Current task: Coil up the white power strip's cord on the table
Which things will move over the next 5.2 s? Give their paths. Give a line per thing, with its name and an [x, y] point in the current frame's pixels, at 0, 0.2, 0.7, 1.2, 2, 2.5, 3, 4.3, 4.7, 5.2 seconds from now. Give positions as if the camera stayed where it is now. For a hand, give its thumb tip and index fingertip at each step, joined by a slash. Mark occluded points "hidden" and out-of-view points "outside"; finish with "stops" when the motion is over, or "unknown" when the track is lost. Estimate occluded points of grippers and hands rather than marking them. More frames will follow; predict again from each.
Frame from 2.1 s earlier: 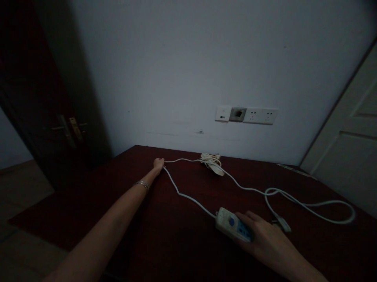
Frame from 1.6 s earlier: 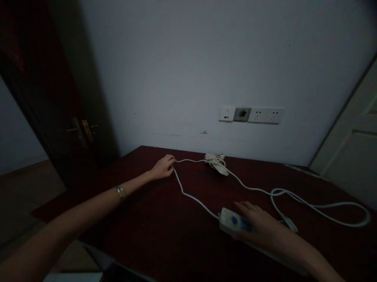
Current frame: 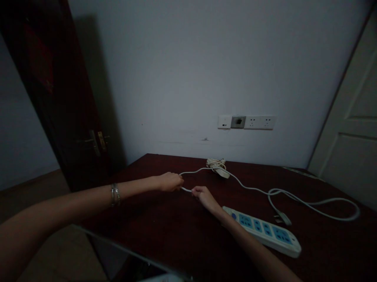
white power strip with blue sockets and cord: [261, 230] [262, 231] [260, 229] [257, 228] [261, 231] [241, 226] [240, 225] [227, 201] [227, 204] [225, 206]
left hand: [178, 189]/[179, 188] [184, 181]/[184, 182] [180, 185]/[187, 185] [201, 176]/[206, 179] [237, 234]/[240, 215] [215, 219]/[223, 209] [212, 221]/[223, 210] [205, 151]/[208, 152] [206, 151]/[207, 153] [200, 145]/[201, 146]
right hand: [193, 192]/[193, 196] [194, 192]/[194, 194] [190, 194]/[189, 192] [241, 178]/[240, 182] [272, 200]/[273, 201] [268, 198]/[271, 192] [267, 195]/[268, 191] [230, 148]/[226, 143] [211, 173]/[203, 167] [210, 173]/[208, 166]

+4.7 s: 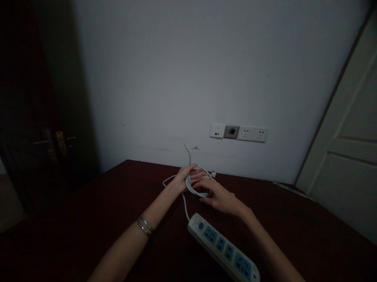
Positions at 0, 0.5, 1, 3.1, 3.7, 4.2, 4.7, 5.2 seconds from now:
white power strip with blue sockets and cord: [223, 248] [220, 250] [237, 258] outside outside outside outside [262, 269]
left hand: [197, 166]/[198, 168] [190, 158]/[192, 161] [180, 152]/[181, 157] unknown
right hand: [202, 199]/[193, 190] [200, 197]/[199, 187] [190, 223]/[197, 201] [252, 250]/[255, 256] [221, 246]/[225, 250] [223, 258]/[215, 231] [225, 254]/[220, 243] [197, 252]/[200, 239]

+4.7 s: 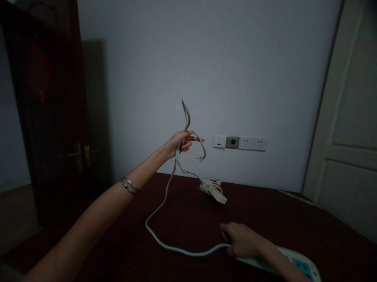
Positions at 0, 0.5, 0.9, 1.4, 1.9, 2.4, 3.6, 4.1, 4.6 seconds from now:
white power strip with blue sockets and cord: [282, 258] [258, 251] [262, 253] [249, 246] [240, 238] [240, 237] [240, 239] [240, 240] [242, 242]
left hand: [195, 131]/[190, 136] [201, 147]/[197, 149] [196, 149]/[195, 156] [200, 153]/[198, 160] [205, 158]/[203, 162] [221, 184]/[217, 178] [189, 154]/[180, 163] [191, 156]/[189, 161] [185, 154]/[186, 159]
right hand: [231, 251]/[226, 242] [206, 248]/[209, 238] [206, 257]/[203, 235] [218, 176]/[216, 177] [211, 160]/[206, 166] [221, 153]/[216, 155] [212, 175]/[212, 180] [216, 169]/[213, 172] [222, 179]/[221, 182]

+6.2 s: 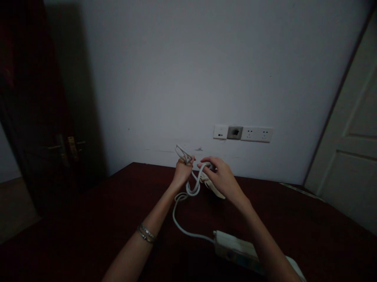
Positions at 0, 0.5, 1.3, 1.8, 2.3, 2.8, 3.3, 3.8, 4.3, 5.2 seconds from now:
white power strip with blue sockets and cord: [244, 253] [246, 252] [247, 252] [241, 251] [247, 253] [252, 253] [251, 254] [251, 255] [256, 262] [254, 261]
left hand: [195, 158]/[195, 162] [199, 169]/[193, 166] [203, 162]/[199, 158] [196, 156]/[192, 157] [174, 143]/[175, 152] [200, 163]/[196, 164] [191, 152]/[195, 160] [179, 145]/[174, 159] [218, 154]/[213, 159] [235, 190]/[232, 191]
right hand: [201, 166]/[200, 162] [223, 160]/[224, 159] [210, 173]/[207, 166] [206, 170]/[200, 166] [221, 189]/[219, 191] [239, 174]/[237, 165] [234, 168]/[236, 168] [228, 200]/[221, 191] [215, 164]/[218, 144] [253, 145]/[252, 153]

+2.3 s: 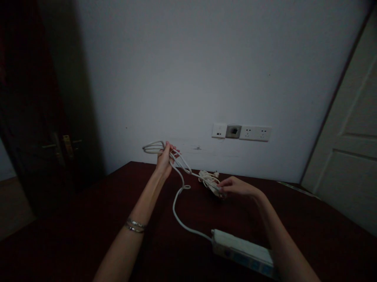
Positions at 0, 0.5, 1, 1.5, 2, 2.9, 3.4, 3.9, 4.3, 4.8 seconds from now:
white power strip with blue sockets and cord: [245, 252] [250, 252] [249, 253] [249, 254] [255, 261] [252, 260] [252, 262] [246, 255] [247, 249] [247, 253]
left hand: [173, 141]/[174, 150] [198, 162]/[195, 163] [189, 151]/[194, 159] [177, 144]/[172, 158] [217, 153]/[212, 158] [233, 189]/[231, 190] [225, 178]/[221, 183] [197, 156]/[198, 165] [195, 161]/[193, 162] [199, 171]/[197, 171]
right hand: [219, 188]/[217, 189] [238, 173]/[235, 164] [233, 167]/[234, 167] [226, 199]/[219, 190] [213, 163]/[217, 143] [253, 144]/[252, 151] [244, 145]/[237, 151] [196, 194]/[195, 196] [213, 175]/[218, 182] [219, 173]/[223, 177]

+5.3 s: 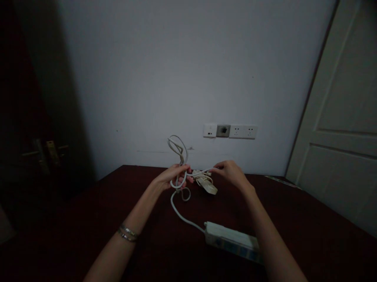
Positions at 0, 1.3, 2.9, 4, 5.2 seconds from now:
left hand: [190, 167]/[191, 172] [198, 186]/[207, 183] [189, 175]/[192, 166] [192, 177]/[197, 172] [193, 175]/[192, 164]

